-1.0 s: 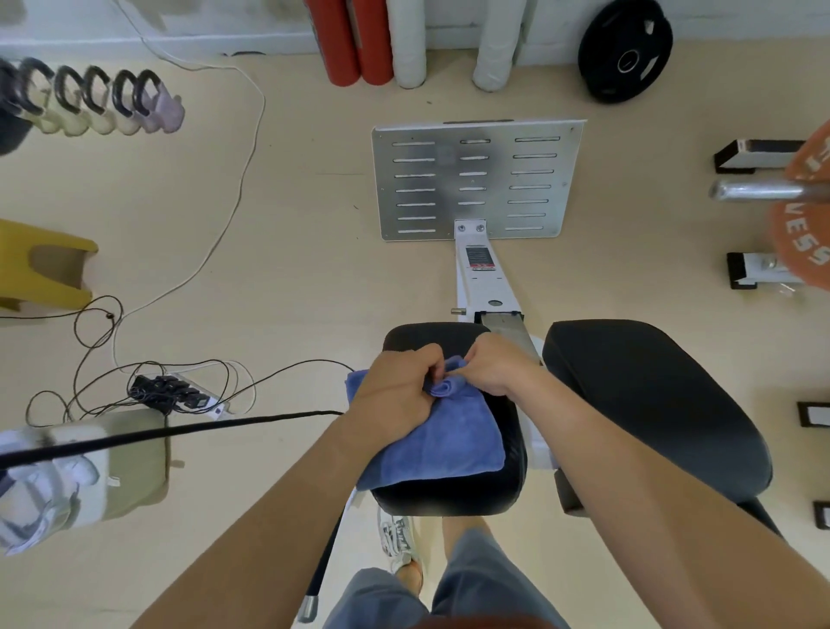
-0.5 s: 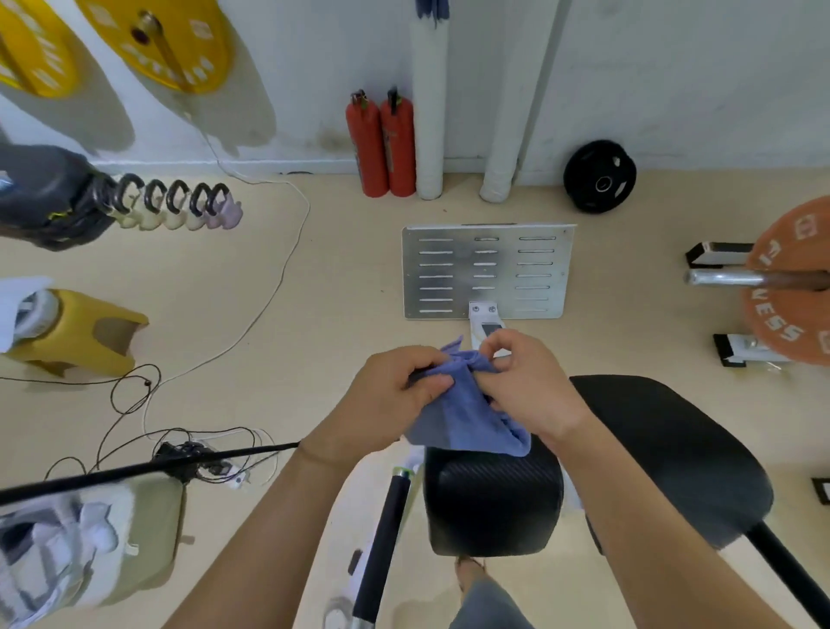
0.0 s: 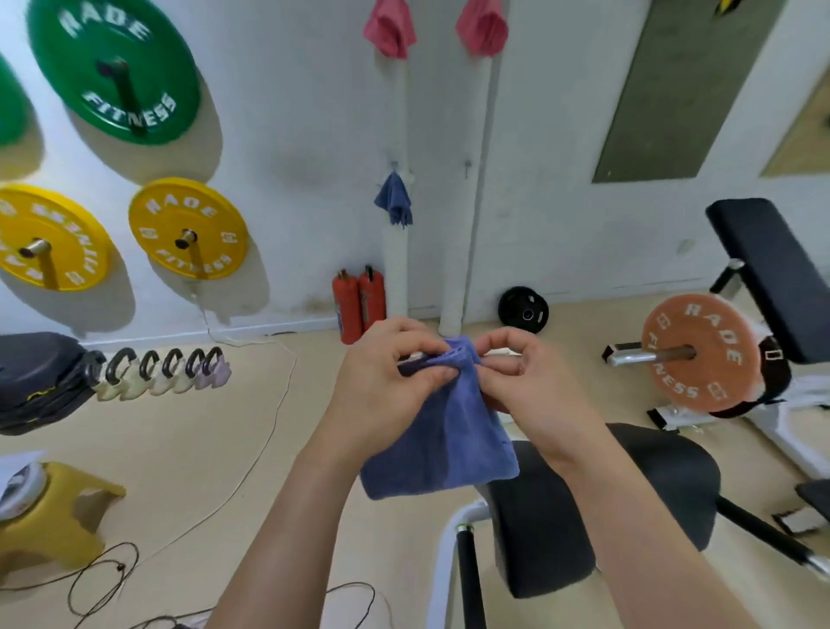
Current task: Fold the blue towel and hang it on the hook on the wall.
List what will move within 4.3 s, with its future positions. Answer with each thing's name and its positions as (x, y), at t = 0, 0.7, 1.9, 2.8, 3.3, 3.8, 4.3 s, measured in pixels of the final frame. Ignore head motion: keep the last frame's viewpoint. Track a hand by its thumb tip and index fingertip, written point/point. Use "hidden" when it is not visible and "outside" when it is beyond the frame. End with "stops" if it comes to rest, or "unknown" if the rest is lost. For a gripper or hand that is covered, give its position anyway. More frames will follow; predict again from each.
blue towel: (441, 428) (485, 410) (297, 240) (435, 177) (436, 164) (465, 174) (464, 187)
left hand: (454, 367)/(462, 358) (437, 302)/(453, 297) (305, 225)/(307, 215) (432, 152)/(438, 144) (448, 151)/(447, 147) (460, 165)/(463, 164) (463, 173)/(466, 174)
right hand: (456, 362)/(465, 360) (567, 448)/(608, 456) (304, 210)/(303, 198) (434, 145)/(433, 156) (450, 151)/(450, 153) (474, 166)/(475, 170) (470, 171)/(465, 178)

